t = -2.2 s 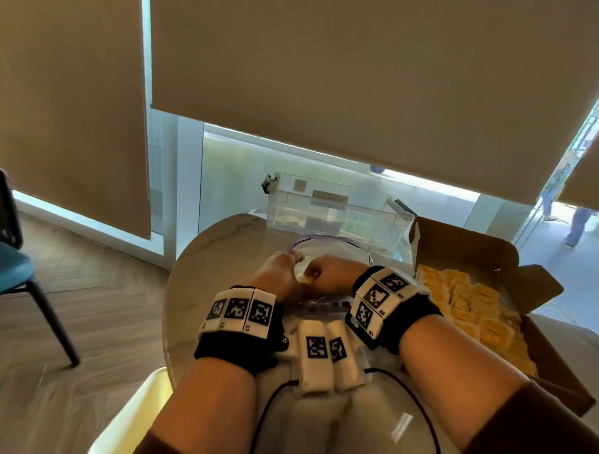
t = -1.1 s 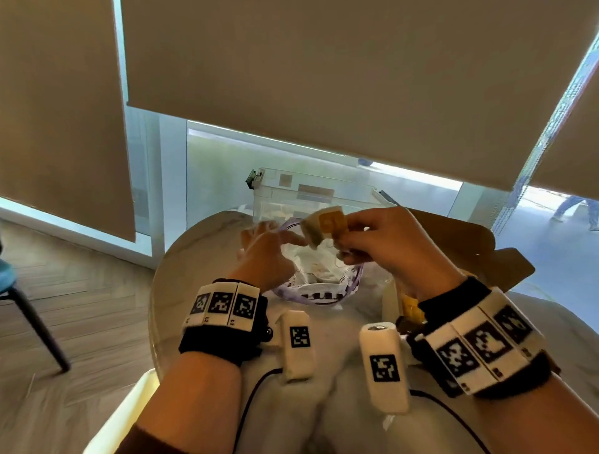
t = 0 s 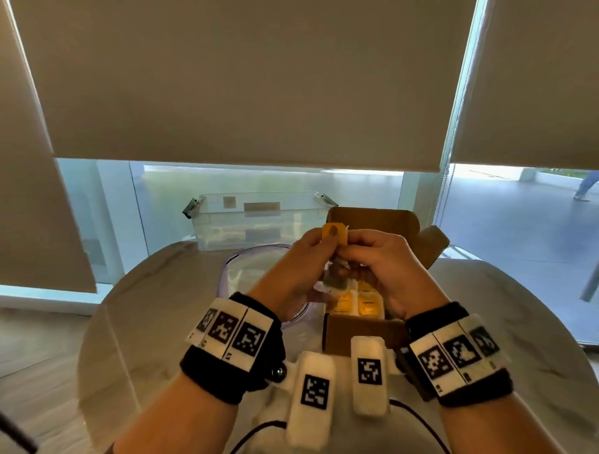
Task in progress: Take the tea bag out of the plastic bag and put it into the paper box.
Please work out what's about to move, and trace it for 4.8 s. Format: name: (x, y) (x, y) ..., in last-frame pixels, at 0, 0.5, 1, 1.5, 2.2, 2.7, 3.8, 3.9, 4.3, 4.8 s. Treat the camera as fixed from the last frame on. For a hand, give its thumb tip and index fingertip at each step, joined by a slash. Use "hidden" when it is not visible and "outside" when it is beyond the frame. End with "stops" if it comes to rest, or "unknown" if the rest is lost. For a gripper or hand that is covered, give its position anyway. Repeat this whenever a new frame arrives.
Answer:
tea bag with yellow tag: (334, 238) (335, 235) (344, 234) (356, 229) (344, 248) (413, 259) hidden hidden hidden hidden
tea bag with yellow tag: hidden hidden hidden hidden hidden hidden (339, 272) (329, 270) (345, 258) (419, 280)
left hand: (345, 227)/(352, 235) (342, 234)/(345, 230) (337, 245)/(328, 217) (348, 255)/(333, 220) (338, 252)/(337, 256) (337, 289)/(328, 291) (323, 242)/(341, 235) (321, 243)/(340, 230) (327, 242)/(340, 233) (349, 280)/(346, 273)
right hand: (335, 247)/(327, 238) (336, 239)/(329, 236) (342, 232)/(339, 234) (366, 223)/(357, 223) (351, 237)/(348, 222) (414, 258)/(414, 252) (344, 259)/(342, 256) (331, 257)/(334, 258) (344, 251)/(343, 251) (413, 276)/(414, 273)

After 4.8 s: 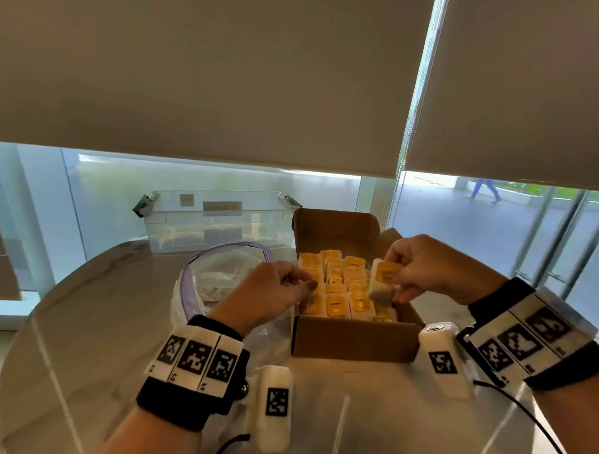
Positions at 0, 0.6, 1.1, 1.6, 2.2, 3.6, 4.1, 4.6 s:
tea bag with yellow TEA tag: hidden (300, 272) (307, 269) (322, 263) (315, 267) (382, 273) stops
left hand: (318, 282)/(314, 275) (307, 277)/(312, 251) (319, 279)/(316, 232) (313, 260)/(306, 225) (308, 251)/(298, 217) (303, 305)/(312, 277) (304, 297)/(304, 271) (210, 252)/(223, 246)
right hand: (378, 277)/(379, 274) (356, 308)/(362, 289) (323, 258)/(322, 260) (326, 261)/(329, 240) (303, 266)/(304, 255) (379, 277)/(372, 274) (377, 264)/(380, 259) (269, 259)/(259, 249)

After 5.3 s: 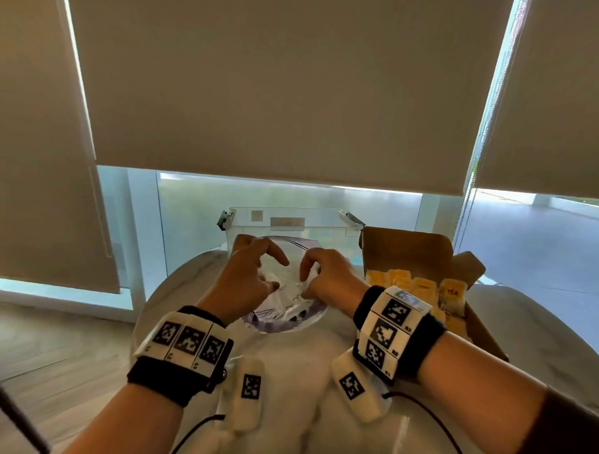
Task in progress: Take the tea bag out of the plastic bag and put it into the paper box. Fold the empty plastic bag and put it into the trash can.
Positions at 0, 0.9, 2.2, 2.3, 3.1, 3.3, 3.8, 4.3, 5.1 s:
clear zip bag with purple seal: (285, 288) (296, 288) (299, 298) (299, 300) (286, 283) (286, 283) (286, 283) (286, 283) (289, 288)
plain white tea bag: hidden (304, 278) (313, 275) (322, 265) (368, 280) (423, 277) (456, 300) (453, 298) (462, 301)
left hand: (279, 284)/(286, 264) (273, 307)/(300, 264) (292, 300)/(302, 262) (300, 297)/(311, 271) (370, 293)/(355, 260) (379, 303)/(378, 290) (377, 319)/(374, 298) (374, 314)/(372, 293) (263, 324)/(272, 306)
right hand: (301, 292)/(296, 280) (317, 292)/(305, 252) (311, 268)/(308, 269) (320, 264)/(316, 264) (362, 269)/(362, 264) (420, 269)/(422, 264) (454, 305)/(456, 292) (448, 303)/(450, 296) (314, 241)/(308, 244)

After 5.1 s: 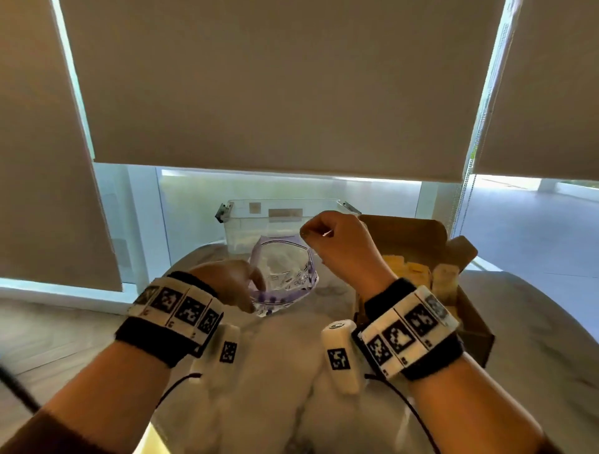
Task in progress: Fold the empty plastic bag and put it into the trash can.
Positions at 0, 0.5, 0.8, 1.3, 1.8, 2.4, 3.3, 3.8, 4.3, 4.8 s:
clear zip bag with purple seal: (283, 274) (273, 261) (283, 251) (299, 254) (294, 245) (282, 244) (259, 193) (252, 233) (265, 224) (266, 275)
left hand: (258, 309)/(266, 292) (245, 245)/(249, 249) (262, 207)/(255, 189) (279, 237)/(281, 228) (253, 213)/(240, 226) (219, 216)/(231, 237) (202, 234)/(222, 234) (177, 190)/(197, 205) (190, 212)/(196, 218) (200, 190)/(211, 210)
right hand: (303, 227)/(298, 230) (293, 270)/(286, 256) (271, 225)/(278, 228) (293, 204)/(294, 221) (325, 190)/(310, 194) (329, 192)/(314, 188) (283, 223)/(280, 232) (319, 236)/(319, 240) (333, 239)/(332, 239) (354, 211)/(353, 215)

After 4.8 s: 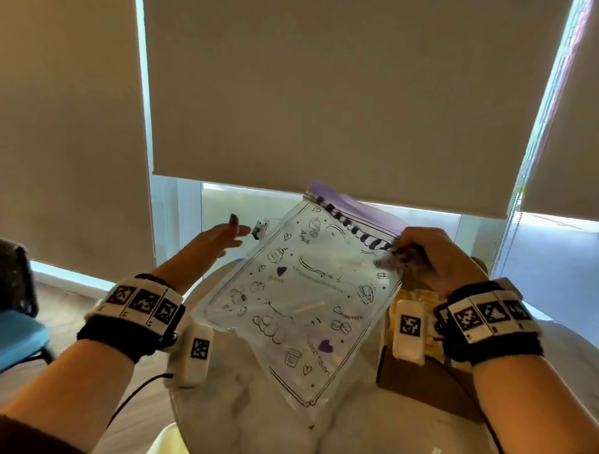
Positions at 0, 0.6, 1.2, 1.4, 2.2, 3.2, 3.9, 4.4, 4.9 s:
clear zip bag with purple seal: (301, 298) (293, 246) (304, 284) (290, 275) (321, 271) (325, 270) (216, 293) outside (118, 430)
left hand: (251, 214)/(255, 230) (257, 238)/(265, 234) (250, 249)/(257, 256) (220, 223)/(251, 234) (297, 260)/(301, 262) (280, 246)/(286, 270) (201, 272)/(217, 246) outside outside
right hand: (392, 243)/(392, 248) (332, 264)/(330, 265) (349, 275)/(355, 267) (363, 257)/(343, 265) (339, 269)/(331, 257) (324, 277)/(344, 244) (256, 294)/(248, 282) (26, 362)/(24, 346) (148, 431)/(141, 412)

